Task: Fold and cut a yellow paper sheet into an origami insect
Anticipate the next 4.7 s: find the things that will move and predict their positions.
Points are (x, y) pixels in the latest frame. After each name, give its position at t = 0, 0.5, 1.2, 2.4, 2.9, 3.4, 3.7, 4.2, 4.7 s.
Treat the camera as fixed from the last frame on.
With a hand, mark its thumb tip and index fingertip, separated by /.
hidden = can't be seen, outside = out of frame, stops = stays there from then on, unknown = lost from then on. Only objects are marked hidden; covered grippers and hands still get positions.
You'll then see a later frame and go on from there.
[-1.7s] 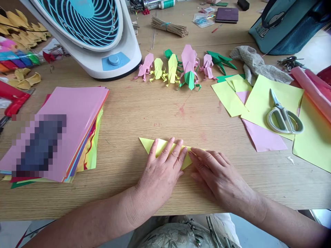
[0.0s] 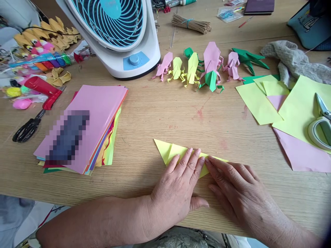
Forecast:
folded yellow paper triangle: (185, 158) (185, 158) (185, 158) (183, 162) (184, 162) (185, 162) (188, 160) (187, 162) (187, 165)
left hand: (208, 200)/(202, 157) (208, 200)/(202, 158) (208, 201)/(201, 157) (195, 199)/(169, 160) (192, 196)/(170, 160) (246, 216)/(222, 163) (224, 194)/(200, 151) (188, 174)/(174, 145) (194, 125)/(197, 119)
right hand: (213, 182)/(206, 161) (214, 184)/(206, 163) (214, 183)/(207, 163) (215, 182)/(207, 163) (210, 184)/(204, 161) (218, 185)/(213, 163) (222, 181)/(217, 162) (222, 181)/(219, 159) (216, 171)/(208, 155)

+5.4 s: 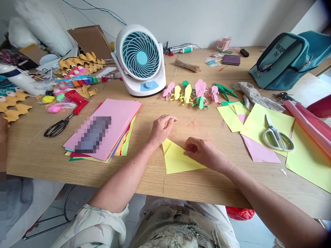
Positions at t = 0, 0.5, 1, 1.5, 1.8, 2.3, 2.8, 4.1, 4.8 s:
folded yellow paper triangle: (179, 158) (187, 135) (188, 133) (188, 131) (191, 129) (197, 130) (203, 130) (193, 138) (194, 137)
left hand: (174, 118)/(178, 121) (176, 116)/(180, 117) (186, 130)/(188, 126) (184, 125)/(186, 125) (182, 122)/(189, 127) (193, 135)/(197, 137) (188, 130)/(183, 130) (187, 135)/(182, 139) (188, 133)/(186, 127)
right hand: (188, 153)/(189, 152) (197, 130)/(198, 130) (197, 130)/(198, 129) (195, 132)/(195, 133) (197, 132)/(198, 133) (199, 132)/(197, 134) (218, 119)/(197, 122) (193, 135)/(191, 134) (196, 135)/(199, 126)

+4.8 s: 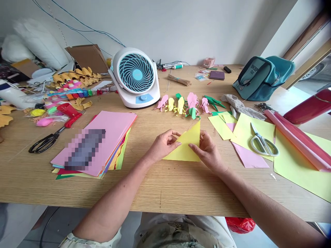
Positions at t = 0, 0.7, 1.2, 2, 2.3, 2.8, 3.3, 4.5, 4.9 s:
folded yellow paper triangle: (188, 147) (193, 151) (194, 150) (188, 141) (189, 141) (184, 149) (183, 147) (180, 148) (181, 149)
left hand: (182, 143)/(180, 137) (181, 147)/(182, 135) (179, 146)/(183, 133) (181, 144)/(180, 132) (180, 144)/(181, 136) (183, 144)/(182, 141) (182, 143)/(180, 143) (180, 136)/(179, 144) (185, 143)/(185, 142)
right hand: (190, 144)/(192, 136) (188, 152)/(188, 152) (190, 153)/(188, 150) (190, 145)/(188, 143) (192, 142)/(193, 135) (188, 146)/(187, 135) (188, 145)/(186, 140) (192, 147)/(183, 146) (190, 148)/(181, 145)

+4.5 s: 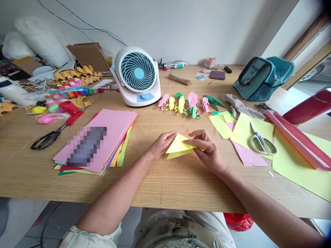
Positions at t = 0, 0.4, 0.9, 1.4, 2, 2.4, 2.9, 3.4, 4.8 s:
folded yellow paper triangle: (181, 146) (182, 147) (184, 145) (186, 147) (190, 141) (192, 137) stops
left hand: (181, 134)/(179, 142) (185, 141)/(186, 140) (185, 144)/(186, 131) (186, 149)/(188, 133) (185, 145)/(184, 131) (188, 145)/(185, 130) (186, 142)/(187, 132) (187, 141)/(184, 131) (188, 139)/(187, 137)
right hand: (193, 145)/(184, 143) (191, 146)/(182, 142) (192, 140)/(186, 140) (188, 143)/(186, 144) (195, 136)/(193, 138) (199, 132)/(196, 134) (198, 134)/(195, 135) (198, 134)/(197, 134) (198, 135)/(199, 133)

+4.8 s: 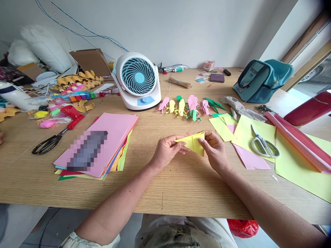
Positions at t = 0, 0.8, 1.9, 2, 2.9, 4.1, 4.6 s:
right hand: (199, 138)/(200, 136) (200, 138)/(200, 137) (201, 139)/(199, 139) (201, 138)/(199, 139) (200, 140)/(200, 140) (200, 140)/(199, 139) (197, 142)/(198, 144)

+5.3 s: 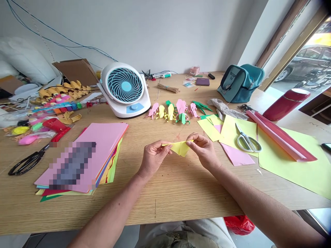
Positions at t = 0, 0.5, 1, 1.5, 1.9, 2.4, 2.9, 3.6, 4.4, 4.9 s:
folded yellow paper triangle: (180, 147) (179, 148) (179, 150) (177, 152) (176, 151) (175, 152) (174, 152) (173, 153) (171, 152) (170, 152)
left hand: (172, 145)/(173, 147) (172, 146)/(173, 147) (175, 147)/(174, 150) (177, 149)/(175, 153) (177, 148)/(174, 151) (177, 149)/(173, 151) (175, 147)/(171, 152) (179, 149)/(173, 153) (177, 148)/(172, 152) (177, 148)/(168, 154)
right hand: (187, 142)/(188, 143) (187, 142)/(188, 144) (185, 144)/(186, 147) (182, 148)/(183, 150) (183, 147)/(185, 149) (183, 146)/(185, 150) (182, 147)/(184, 151) (182, 147)/(184, 152) (179, 149)/(183, 153) (177, 150)/(182, 154)

